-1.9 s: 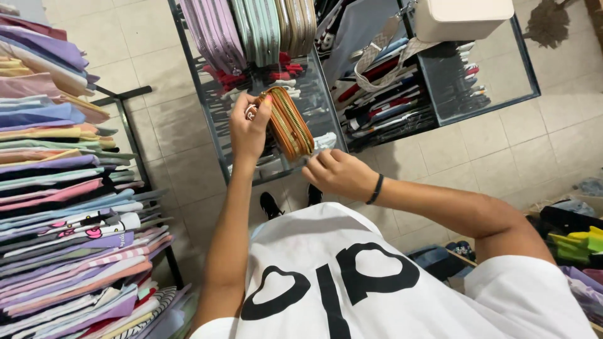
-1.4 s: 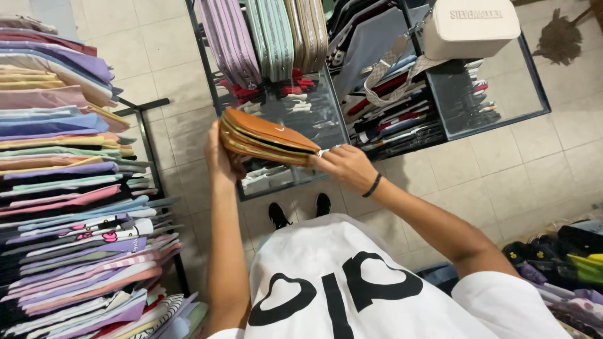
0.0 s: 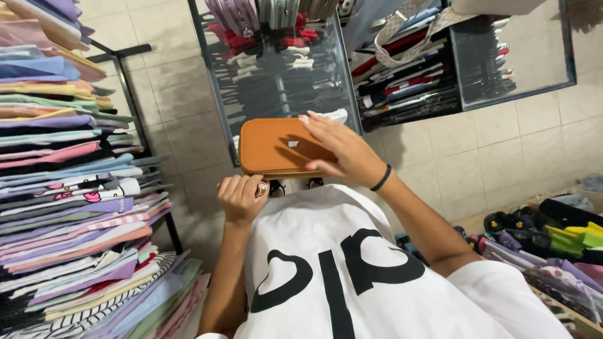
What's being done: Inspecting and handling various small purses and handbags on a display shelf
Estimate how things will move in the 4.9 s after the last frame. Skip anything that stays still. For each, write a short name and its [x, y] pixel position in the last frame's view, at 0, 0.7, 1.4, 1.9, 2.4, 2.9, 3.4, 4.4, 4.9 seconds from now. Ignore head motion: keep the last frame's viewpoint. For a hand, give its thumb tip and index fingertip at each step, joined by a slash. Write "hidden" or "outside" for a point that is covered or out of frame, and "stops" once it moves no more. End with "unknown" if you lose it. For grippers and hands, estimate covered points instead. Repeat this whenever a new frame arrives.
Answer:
orange-brown zippered purse: [285, 148] [282, 144] [285, 139] [285, 101] [286, 94] [282, 136] [282, 137] [291, 123] [293, 117]
rolled brown strap with white lettering: [261, 189] [257, 182] [265, 180] [241, 172] [220, 187] [278, 192] [291, 213] [299, 133] [297, 128]
left hand: [266, 177]/[260, 180] [262, 170]/[257, 174] [268, 167]/[266, 164] [247, 151]/[241, 148] [230, 168]/[221, 169] [298, 187]/[285, 198] [289, 227]/[297, 207] [308, 148]/[297, 122] [289, 138]/[296, 120]
right hand: [303, 165]/[300, 123] [294, 162]/[294, 142] [302, 131]/[285, 114] [292, 89]/[299, 86] [295, 85]/[300, 73] [294, 119]/[295, 121] [293, 117]/[294, 119] [319, 137]/[309, 103] [317, 143]/[309, 87]

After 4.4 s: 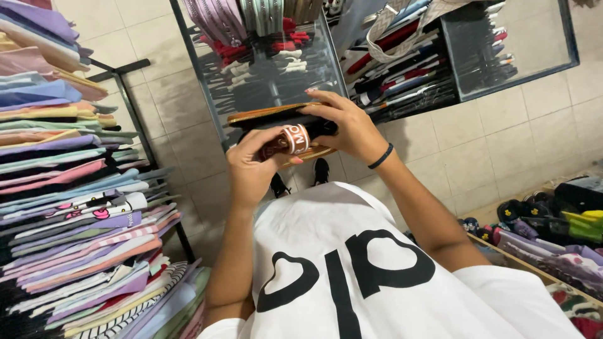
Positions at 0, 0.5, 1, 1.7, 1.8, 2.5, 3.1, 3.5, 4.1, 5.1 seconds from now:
orange-brown zippered purse: [283, 130] [285, 123] [286, 123] [286, 125] [286, 125] [277, 126] [255, 203] [260, 161] [202, 150] [251, 166]
rolled brown strap with white lettering: [290, 140] [290, 134] [298, 119] [300, 120] [300, 120] hidden hidden hidden hidden hidden
left hand: [300, 155]/[286, 130] [283, 145]/[289, 126] [291, 124]/[288, 121] [297, 127]/[288, 129] [300, 132]/[294, 130] [265, 145]/[276, 119] [240, 153]/[224, 130] [257, 165]/[234, 128] [197, 149]/[226, 124] [249, 181]/[245, 173]
right hand: [313, 141]/[299, 109] [311, 148]/[298, 93] [317, 170]/[298, 94] [314, 159]/[301, 97] [312, 155]/[301, 98] [299, 143]/[289, 112] [290, 201]/[293, 177] [296, 197]/[304, 148] [304, 211]/[309, 186] [329, 189]/[331, 171]

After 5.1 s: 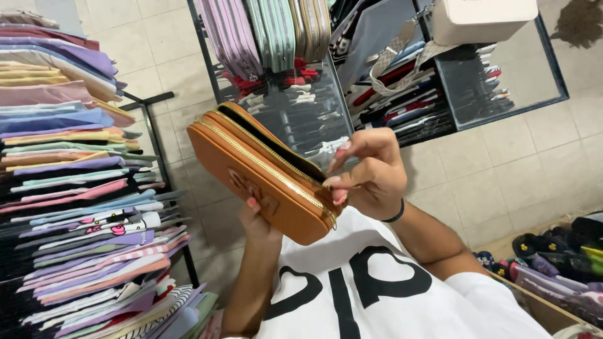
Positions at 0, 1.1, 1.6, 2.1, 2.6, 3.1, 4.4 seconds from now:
orange-brown zippered purse: [264, 174] [385, 226] [330, 203] [271, 199] [246, 192] [266, 186] [272, 112]
left hand: [261, 190]/[258, 183] [368, 264]/[356, 208] [322, 233]/[328, 206] [310, 217]/[313, 194] [311, 160]/[324, 144] [307, 152]/[324, 140] [273, 119]/[254, 118]
right hand: [331, 193]/[333, 178] [338, 212]/[333, 207] [358, 142]/[328, 136] [352, 237]/[332, 189] [352, 218]/[319, 186] [345, 210]/[324, 176] [425, 64]/[428, 44]

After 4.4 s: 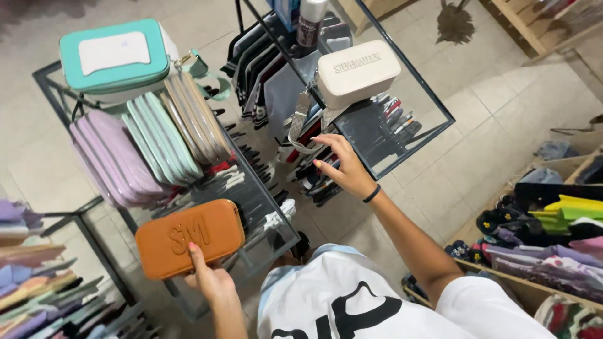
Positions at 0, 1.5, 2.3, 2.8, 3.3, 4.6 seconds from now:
orange-brown zippered purse: [190, 238] [227, 210] stops
cream handbag with patterned strap: [358, 73] [398, 135] [387, 143] [366, 137] [376, 122] [379, 127]
left hand: [191, 248]/[175, 248] [398, 157]/[342, 141] [358, 165]/[338, 145] [350, 149]/[316, 118] [387, 127]/[352, 93] [384, 135]/[359, 99]
right hand: [316, 160]/[313, 140] [434, 139]/[436, 130] [464, 108]/[447, 99] [445, 128]/[445, 124] [434, 124]/[435, 120] [434, 122]/[427, 116]

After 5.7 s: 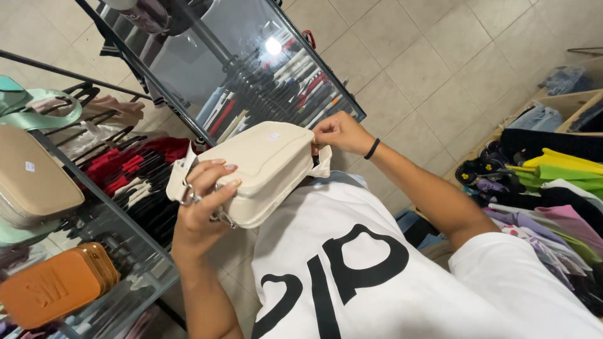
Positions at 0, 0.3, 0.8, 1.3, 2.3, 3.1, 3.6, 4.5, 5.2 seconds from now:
cream handbag with patterned strap: [256, 171] [261, 188] [257, 133] [257, 128] [257, 128] [255, 127] [253, 127] [252, 123] [256, 118]
left hand: [245, 197]/[240, 183] [247, 214]/[257, 205] [223, 159]/[195, 122] [317, 124]/[314, 104] [323, 122]/[323, 112] [320, 126]/[319, 119] [321, 125]/[319, 119] [319, 126]/[320, 121] [327, 129]/[326, 80]
right hand: [308, 141]/[304, 143] [315, 154]/[310, 160] [324, 123]/[320, 114] [323, 119]/[320, 111] [331, 116]/[327, 104] [327, 111]/[324, 102] [326, 110]/[321, 104] [324, 113]/[323, 109] [339, 105]/[331, 95]

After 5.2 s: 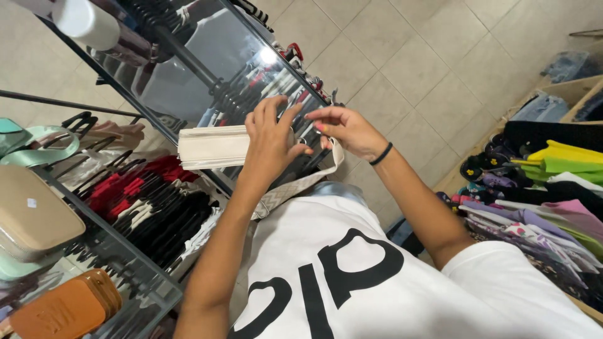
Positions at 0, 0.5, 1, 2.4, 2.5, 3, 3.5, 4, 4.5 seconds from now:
cream handbag with patterned strap: [236, 147] [236, 162] [231, 167] [216, 143] [215, 146] [215, 150] [217, 151] [212, 155] [217, 152]
left hand: [307, 151]/[300, 105] [270, 200]/[243, 163] [230, 175]/[240, 156] [210, 156]/[186, 143] [170, 184]/[162, 173] [199, 183]/[196, 176] [190, 189]/[198, 175] [196, 194]/[203, 188] [197, 193]/[183, 182]
right hand: [317, 127]/[310, 116] [282, 144]/[276, 123] [275, 165]/[254, 160] [284, 169]/[275, 156] [272, 161]/[260, 147] [188, 191]/[168, 193] [191, 185]/[179, 188] [189, 185]/[179, 188] [215, 135]/[202, 125]

